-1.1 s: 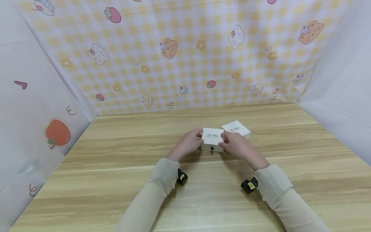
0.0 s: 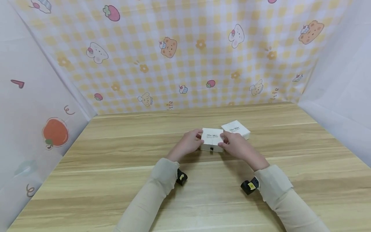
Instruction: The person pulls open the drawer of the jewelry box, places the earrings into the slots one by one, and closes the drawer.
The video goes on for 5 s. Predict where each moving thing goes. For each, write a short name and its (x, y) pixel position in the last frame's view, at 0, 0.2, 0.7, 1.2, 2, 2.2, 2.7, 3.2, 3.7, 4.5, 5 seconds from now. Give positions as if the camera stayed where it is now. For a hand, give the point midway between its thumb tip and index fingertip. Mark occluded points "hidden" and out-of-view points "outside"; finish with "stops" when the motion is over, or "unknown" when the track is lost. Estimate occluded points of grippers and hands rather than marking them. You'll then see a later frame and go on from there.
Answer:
white jewelry box: (212, 138) (212, 139) (211, 139) (209, 140) (208, 141) (208, 141) (205, 142) (203, 144) (201, 145) (198, 148) (196, 148)
left hand: (202, 136) (202, 137) (201, 138) (199, 140) (198, 142) (197, 142) (195, 144) (192, 146) (189, 147) (186, 151) (185, 152)
right hand: (218, 140) (218, 141) (217, 141) (215, 143) (214, 144) (214, 143) (211, 145) (209, 147) (207, 148) (204, 151) (203, 152)

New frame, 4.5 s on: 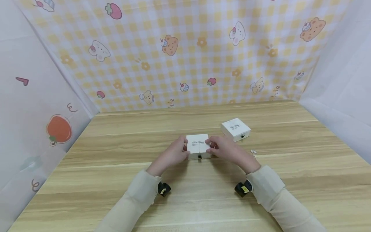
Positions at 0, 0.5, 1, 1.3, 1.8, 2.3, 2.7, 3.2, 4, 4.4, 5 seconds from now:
white jewelry box: (198, 145) (197, 145) (197, 146) (197, 146) (197, 146) (197, 146) (198, 146) (197, 146) (196, 149) (194, 150) (193, 153)
left hand: (187, 148) (186, 149) (186, 149) (187, 146) (192, 147) (191, 146) (191, 147) (189, 149) (187, 150) (186, 153) (183, 155)
right hand: (205, 148) (204, 149) (204, 149) (203, 149) (203, 150) (203, 150) (204, 149) (204, 147) (206, 147) (204, 147) (198, 157)

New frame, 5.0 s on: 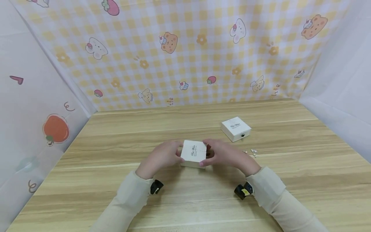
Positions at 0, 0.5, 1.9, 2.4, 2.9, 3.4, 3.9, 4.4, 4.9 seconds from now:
white jewelry box: (193, 153) (191, 155) (186, 161) stops
left hand: (183, 155) (179, 162) (172, 166) (191, 162) stops
right hand: (198, 157) (196, 156) (189, 162) (188, 162) (188, 162) (196, 158) (196, 162) stops

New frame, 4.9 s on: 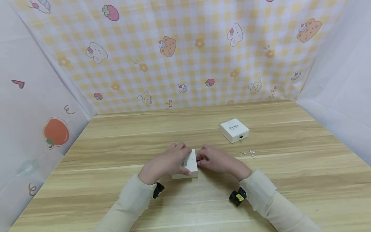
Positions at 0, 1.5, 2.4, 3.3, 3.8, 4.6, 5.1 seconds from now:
black-lined jewelry box drawer: hidden (199, 161) (202, 161) (206, 161) (208, 161) stops
left hand: (190, 164) (189, 164) (190, 164) (189, 163) (189, 164) (189, 164) (202, 160)
right hand: (195, 164) (201, 164) (211, 162) (219, 161) (222, 162) stops

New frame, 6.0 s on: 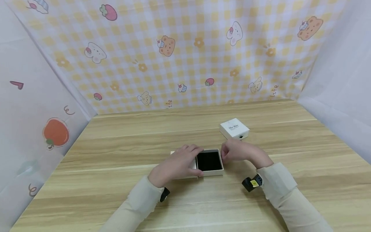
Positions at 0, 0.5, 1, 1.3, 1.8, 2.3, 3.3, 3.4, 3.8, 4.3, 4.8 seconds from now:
small pearl earring: hidden hidden (243, 153) (243, 153) (243, 153) (242, 153) (241, 151) (241, 151) (240, 151) (238, 148) (234, 145)
right hand: (224, 161) (224, 153) (235, 146) (242, 149) (243, 154) (243, 155) (244, 154) (245, 154) (243, 153) (240, 149) (234, 146)

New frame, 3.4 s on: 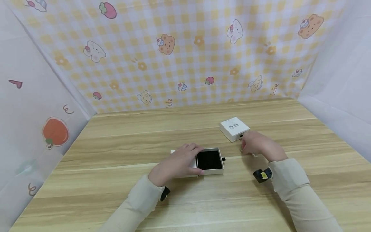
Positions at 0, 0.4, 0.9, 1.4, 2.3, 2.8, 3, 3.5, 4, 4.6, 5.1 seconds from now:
small pearl earring: (241, 150) (240, 150) (238, 147) (234, 144) (217, 143) (210, 147) (208, 147) stops
left hand: (202, 161) (203, 162) (203, 162) (204, 159) (203, 146) stops
right hand: (245, 153) (243, 152) (240, 148) (234, 145) (217, 144) (211, 146) (209, 148) stops

